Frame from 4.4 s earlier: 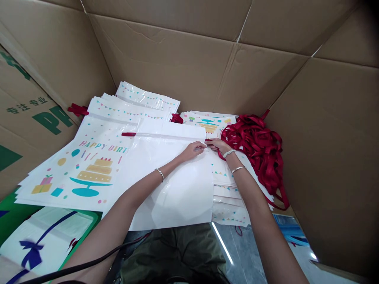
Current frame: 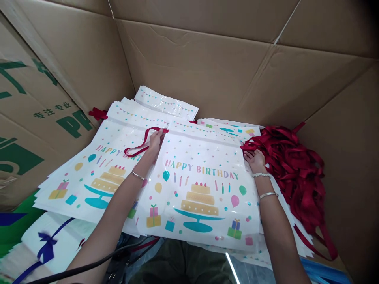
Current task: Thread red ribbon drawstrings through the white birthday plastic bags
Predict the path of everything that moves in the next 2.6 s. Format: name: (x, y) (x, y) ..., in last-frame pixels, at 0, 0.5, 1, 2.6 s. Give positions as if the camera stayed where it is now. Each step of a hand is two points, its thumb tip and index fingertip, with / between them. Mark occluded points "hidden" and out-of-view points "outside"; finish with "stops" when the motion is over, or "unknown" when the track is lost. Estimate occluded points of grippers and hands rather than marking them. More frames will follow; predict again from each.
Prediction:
left hand: (164, 128)/(165, 132) (162, 125)/(164, 133) (163, 122)/(162, 132) (171, 134)/(166, 137)

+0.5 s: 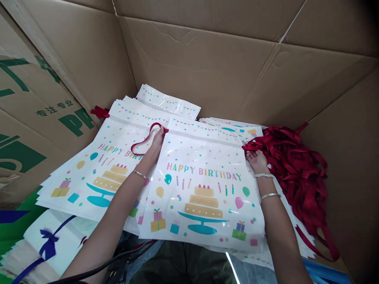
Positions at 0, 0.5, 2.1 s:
red ribbon drawstring: (147, 137) (148, 139) (143, 144)
left hand: (164, 124)/(166, 132) (165, 121)/(164, 130) (173, 133)/(168, 136)

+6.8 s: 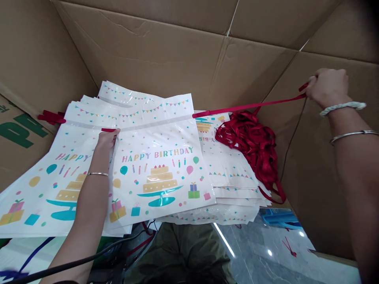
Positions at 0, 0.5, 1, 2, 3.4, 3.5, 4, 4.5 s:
red ribbon drawstring: (255, 105) (228, 123) (204, 139) stops
right hand: (308, 80)/(312, 96) (194, 124)/(191, 125) (178, 141)/(176, 141) (178, 138)/(179, 140) (178, 139)/(180, 141) (179, 139)/(181, 142) (180, 140)/(180, 141) (177, 138)/(175, 139)

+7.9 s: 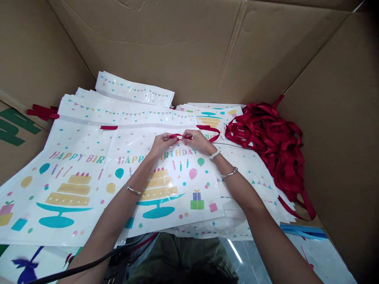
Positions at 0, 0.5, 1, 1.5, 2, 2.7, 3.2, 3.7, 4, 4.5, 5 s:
right hand: (185, 141)/(183, 141) (183, 140)/(183, 141) (180, 134)/(186, 139) (183, 138)/(187, 141) (184, 139)/(187, 141) (185, 140)/(187, 142) (180, 141)/(177, 143) stops

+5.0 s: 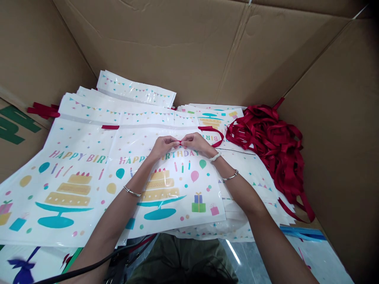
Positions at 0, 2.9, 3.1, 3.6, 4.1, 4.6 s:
white birthday plastic bag: (162, 170) (154, 174) stops
red ribbon drawstring: (211, 133) hidden (214, 139) (222, 141) stops
left hand: (181, 142)/(178, 144) (198, 147)/(203, 139) stops

